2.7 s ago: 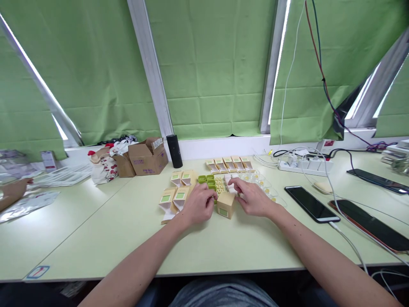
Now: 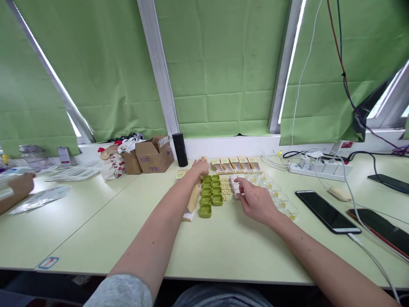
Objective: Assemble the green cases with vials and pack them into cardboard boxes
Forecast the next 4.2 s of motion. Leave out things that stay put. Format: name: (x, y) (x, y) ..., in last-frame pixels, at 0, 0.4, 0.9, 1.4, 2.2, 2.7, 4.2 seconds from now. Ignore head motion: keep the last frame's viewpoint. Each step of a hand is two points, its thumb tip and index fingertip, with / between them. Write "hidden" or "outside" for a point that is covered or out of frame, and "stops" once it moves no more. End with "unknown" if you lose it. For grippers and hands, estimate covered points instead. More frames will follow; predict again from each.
green plastic case: (205, 211) (205, 211) (205, 211) (205, 211) (222, 213) (226, 199) (225, 190)
left hand: (208, 173)/(208, 166) (206, 171)/(209, 162) (207, 179)/(211, 180) (210, 191)/(213, 193) (214, 198)/(219, 199) (215, 200)/(223, 192) (221, 200)/(221, 185)
right hand: (242, 195)/(235, 184) (238, 201)/(231, 195) (229, 213)/(223, 213) (218, 220)/(211, 215) (231, 219)/(225, 208) (234, 205)/(230, 195) (231, 193)/(230, 187)

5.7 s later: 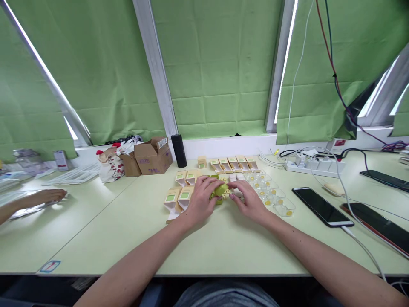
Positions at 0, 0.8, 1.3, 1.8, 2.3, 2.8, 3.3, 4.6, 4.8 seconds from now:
green plastic case: (221, 189) (222, 179) (220, 183) (223, 186) (225, 187) (225, 187) (226, 190) stops
small pale yellow plastic clip: hidden hidden (230, 195) (234, 185) (238, 180) (235, 184) (231, 189) hidden hidden
left hand: (217, 195)/(226, 184) (230, 188)/(219, 174) (223, 189)/(218, 177) (225, 194)/(221, 181) (227, 194)/(222, 182) (227, 194)/(224, 182) (229, 198)/(226, 184) (232, 201)/(229, 186) (232, 201)/(230, 186)
right hand: (231, 195)/(225, 188) (237, 207)/(228, 206) (237, 196)/(232, 199) (235, 185)/(233, 182) (239, 179)/(241, 187) (233, 188)/(235, 184) (236, 190)/(229, 191) (232, 192)/(230, 197) (232, 192)/(229, 195)

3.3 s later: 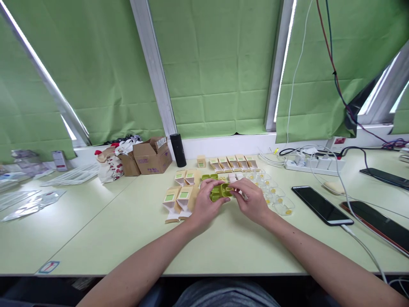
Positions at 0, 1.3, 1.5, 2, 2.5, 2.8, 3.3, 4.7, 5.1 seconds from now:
left hand: (228, 198)/(224, 184) (231, 201)/(228, 186) (230, 200)/(228, 185) (228, 197)/(225, 183) (220, 190)/(221, 190) (221, 190)/(222, 190) (221, 190)/(222, 192) stops
right hand: (234, 190)/(227, 190) (230, 192)/(228, 197) (230, 192)/(227, 195) (231, 197)/(225, 182) (234, 192)/(229, 179) (232, 194)/(228, 183) stops

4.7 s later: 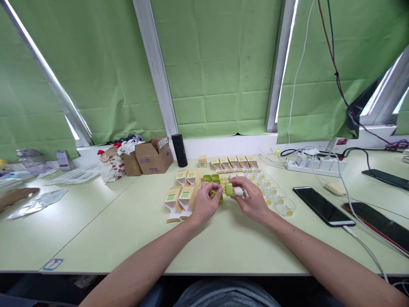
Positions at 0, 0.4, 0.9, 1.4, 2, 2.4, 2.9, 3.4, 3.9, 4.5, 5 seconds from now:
left hand: (221, 189)/(221, 192) (221, 189)/(221, 192) (216, 186)/(217, 184) (225, 195)/(226, 181) (223, 194)/(225, 182) (223, 194)/(225, 181) (223, 193)/(225, 181) (225, 193)/(225, 180) (221, 190)/(224, 180) (222, 187)/(223, 184) (224, 194)/(222, 178)

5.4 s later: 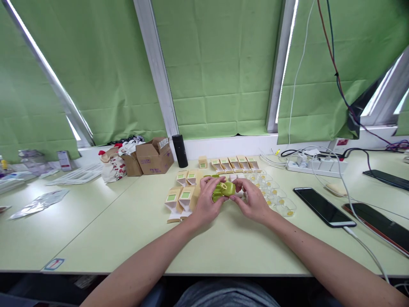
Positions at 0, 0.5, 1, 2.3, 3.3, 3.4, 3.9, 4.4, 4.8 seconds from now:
green plastic case: (226, 188) (219, 186) (216, 182) (216, 183) (216, 182) (216, 182) (217, 185) (219, 187) (220, 188)
small white vial: hidden hidden (248, 196) (234, 177) (232, 179) (230, 179) (227, 184) stops
left hand: (226, 196)/(226, 179) (222, 195)/(218, 181) (222, 189)/(212, 176) (222, 190)/(212, 179) (219, 190)/(213, 178) (219, 190)/(214, 178) (220, 193)/(217, 180) (222, 195)/(220, 182) (223, 196)/(220, 183)
right hand: (231, 196)/(232, 186) (246, 182)/(241, 180) (251, 199)/(249, 195) (234, 177)/(236, 175) (231, 184)/(229, 178) (230, 183)/(229, 177) (226, 183)/(225, 185) (226, 184)/(224, 187) (225, 185)/(224, 189)

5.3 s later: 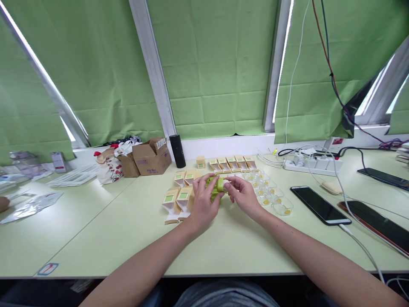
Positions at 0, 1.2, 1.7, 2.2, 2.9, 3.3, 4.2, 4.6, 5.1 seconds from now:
right hand: (225, 182)/(223, 182) (224, 192)/(219, 186) (225, 192)/(219, 186) (225, 192)/(220, 187) (225, 192)/(219, 189) (226, 192)/(218, 188) (226, 192)/(220, 190) (226, 192)/(218, 189) (226, 193)/(219, 181)

